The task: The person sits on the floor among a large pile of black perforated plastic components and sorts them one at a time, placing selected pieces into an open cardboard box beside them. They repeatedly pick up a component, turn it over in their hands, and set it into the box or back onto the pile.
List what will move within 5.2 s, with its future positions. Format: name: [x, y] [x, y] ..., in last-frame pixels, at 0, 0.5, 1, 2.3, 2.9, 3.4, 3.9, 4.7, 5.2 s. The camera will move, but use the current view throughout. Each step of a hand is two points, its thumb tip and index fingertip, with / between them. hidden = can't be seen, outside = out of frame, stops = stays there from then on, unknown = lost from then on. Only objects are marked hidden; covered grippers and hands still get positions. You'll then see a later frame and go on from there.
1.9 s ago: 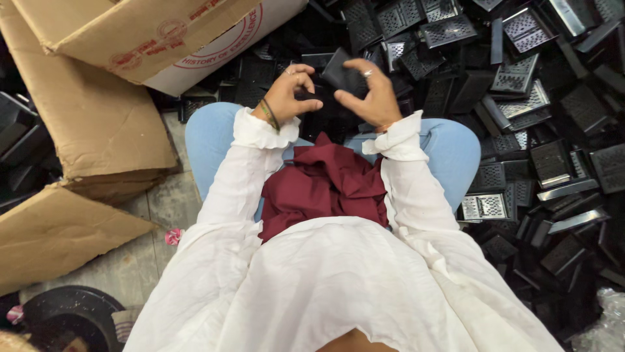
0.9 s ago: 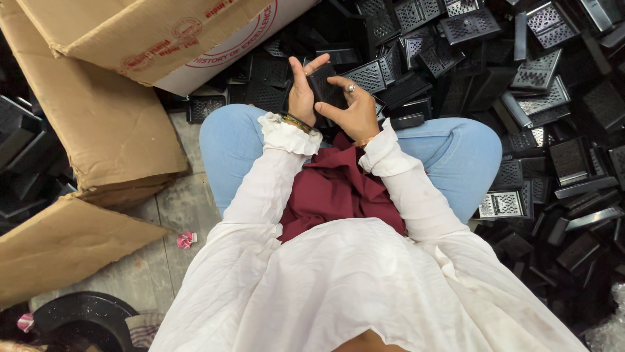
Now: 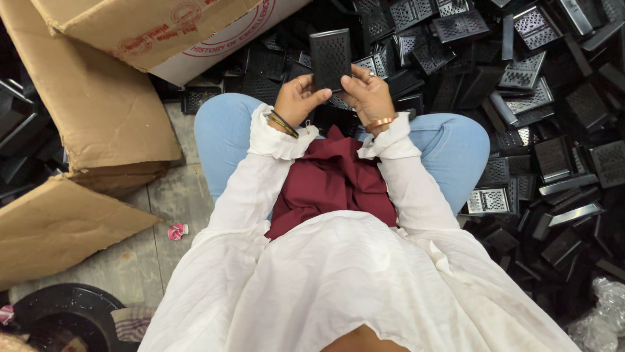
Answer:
black plastic case half: [330, 61] [310, 96] hidden hidden hidden hidden hidden hidden hidden
black perforated plastic insert: [331, 59] [315, 91] hidden hidden hidden hidden hidden hidden hidden
black perforated plastic insert: hidden hidden hidden [320, 62] [312, 67] [308, 70] hidden hidden hidden
black plastic case half: hidden hidden hidden hidden hidden hidden hidden [312, 34] [341, 37]
left hand: [327, 92]/[326, 76] [310, 66]/[308, 62] [247, 23]/[268, 28] [310, 46]/[318, 48] [284, 38]/[307, 33] [291, 39]/[302, 22] [243, 36]/[273, 31] [319, 31]/[303, 12] [340, 32]/[335, 23]
right hand: [348, 79]/[346, 66] [331, 102]/[330, 88] [331, 26]/[331, 7] [307, 80]/[319, 66] [302, 90]/[311, 63] [321, 76]/[320, 66] [319, 38]/[314, 17] [378, 76]/[380, 75] [389, 77]/[397, 57]

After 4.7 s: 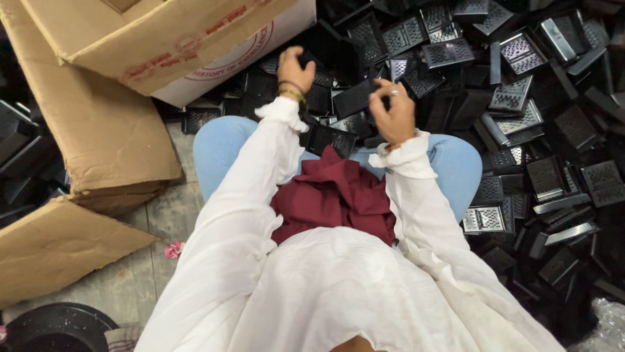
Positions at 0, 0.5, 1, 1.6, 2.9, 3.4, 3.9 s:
black plastic case half: [311, 57] [338, 59] [308, 96] [308, 98] hidden hidden hidden
black perforated plastic insert: hidden [380, 91] [339, 105] [317, 101] hidden hidden hidden
black plastic case half: hidden hidden hidden hidden [353, 61] [298, 99] [305, 110]
left hand: [317, 54]/[302, 36] [337, 55]/[332, 46] [313, 96]/[311, 86] [285, 76]/[312, 72] outside [285, 61]/[288, 47] [318, 80]/[315, 77]
right hand: [374, 96]/[376, 96] [385, 97]/[392, 78] [360, 100]/[357, 89] [315, 119]/[321, 94] [355, 55]/[368, 48] [312, 99]/[316, 83] [336, 98]/[339, 90]

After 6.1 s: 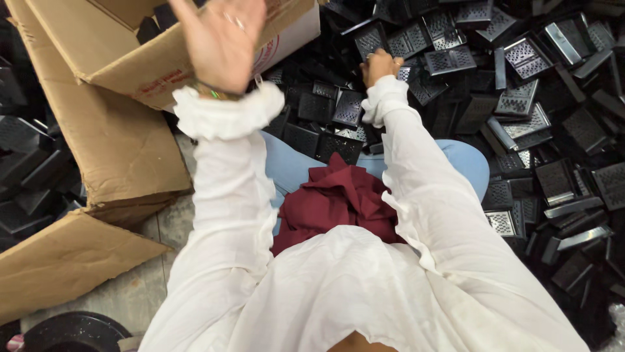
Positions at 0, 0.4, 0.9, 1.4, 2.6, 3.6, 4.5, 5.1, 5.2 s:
black plastic case half: [372, 45] [316, 98] [302, 107] [310, 116] [312, 98] hidden hidden hidden hidden
black perforated plastic insert: hidden hidden [389, 44] [362, 91] [321, 105] hidden hidden hidden hidden
black plastic case half: hidden hidden hidden hidden hidden [319, 77] [344, 104] [349, 94] [334, 99]
black perforated plastic insert: hidden hidden hidden hidden hidden hidden [407, 113] [396, 102] [388, 102]
right hand: [356, 57]/[365, 52] [322, 117]/[325, 115] [367, 59]/[373, 43] [372, 87]/[383, 70] [325, 115]/[327, 95] [314, 47]/[315, 16] [407, 112]/[412, 96] [381, 114]/[400, 95] [375, 115]/[392, 95]

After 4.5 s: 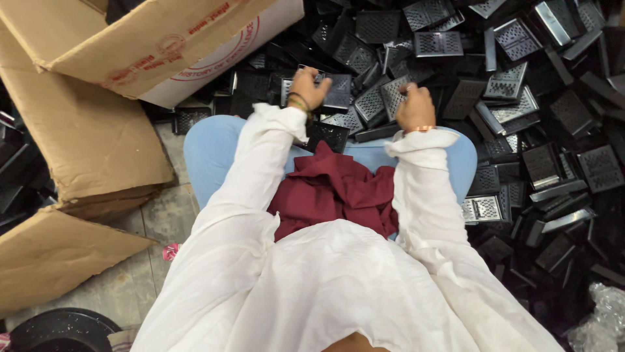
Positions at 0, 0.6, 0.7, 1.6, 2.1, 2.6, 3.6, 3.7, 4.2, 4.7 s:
black plastic case half: [332, 90] [336, 79] [320, 84] [312, 96] [314, 68] hidden hidden hidden hidden hidden
black perforated plastic insert: [396, 98] [385, 86] [377, 87] [320, 98] [317, 66] hidden hidden hidden hidden hidden
black plastic case half: hidden hidden hidden hidden hidden hidden [284, 93] [293, 99] [285, 82] [293, 81]
black perforated plastic insert: hidden hidden hidden hidden hidden hidden [315, 68] [304, 81] [295, 84] [301, 92]
left hand: [334, 78]/[318, 68] [344, 75]/[323, 61] [317, 74]/[319, 56] [297, 81]/[313, 61] [318, 71]/[314, 61] unknown
right hand: [396, 97]/[401, 80] [370, 100]/[389, 79] [364, 100]/[380, 80] [310, 123]/[318, 93] [338, 87]/[337, 73] [334, 113]/[336, 109] [316, 81]/[325, 49] [310, 90]/[312, 68] [292, 104]/[298, 75] [289, 107]/[300, 78]

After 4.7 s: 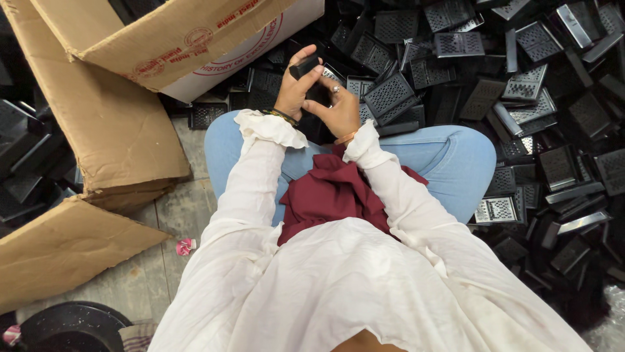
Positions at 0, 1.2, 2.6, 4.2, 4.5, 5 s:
black plastic case half: hidden hidden hidden hidden [365, 52] [296, 86]
left hand: [319, 69]/[314, 48] [249, 49]/[275, 46] [312, 59]/[321, 67] [259, 48]/[287, 49] [297, 53]/[304, 58] [284, 55]/[281, 53]

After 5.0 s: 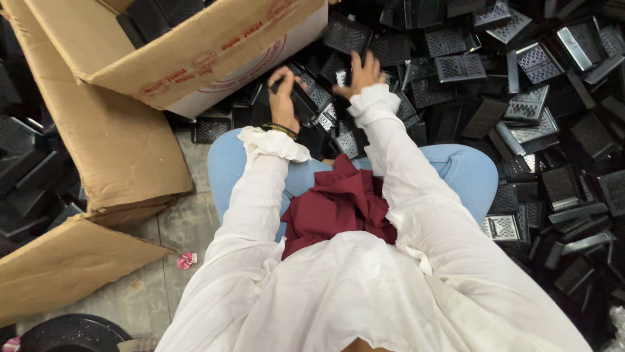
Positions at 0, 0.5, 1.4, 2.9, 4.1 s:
black perforated plastic insert: hidden [388, 63] [319, 99] hidden hidden
left hand: [288, 70]/[284, 67] [316, 80]/[314, 73] [280, 67]/[319, 66] [264, 62]/[282, 65] [303, 69]/[307, 72]
right hand: [335, 89]/[354, 48] [379, 74]/[385, 76] [313, 121]/[323, 95] unknown

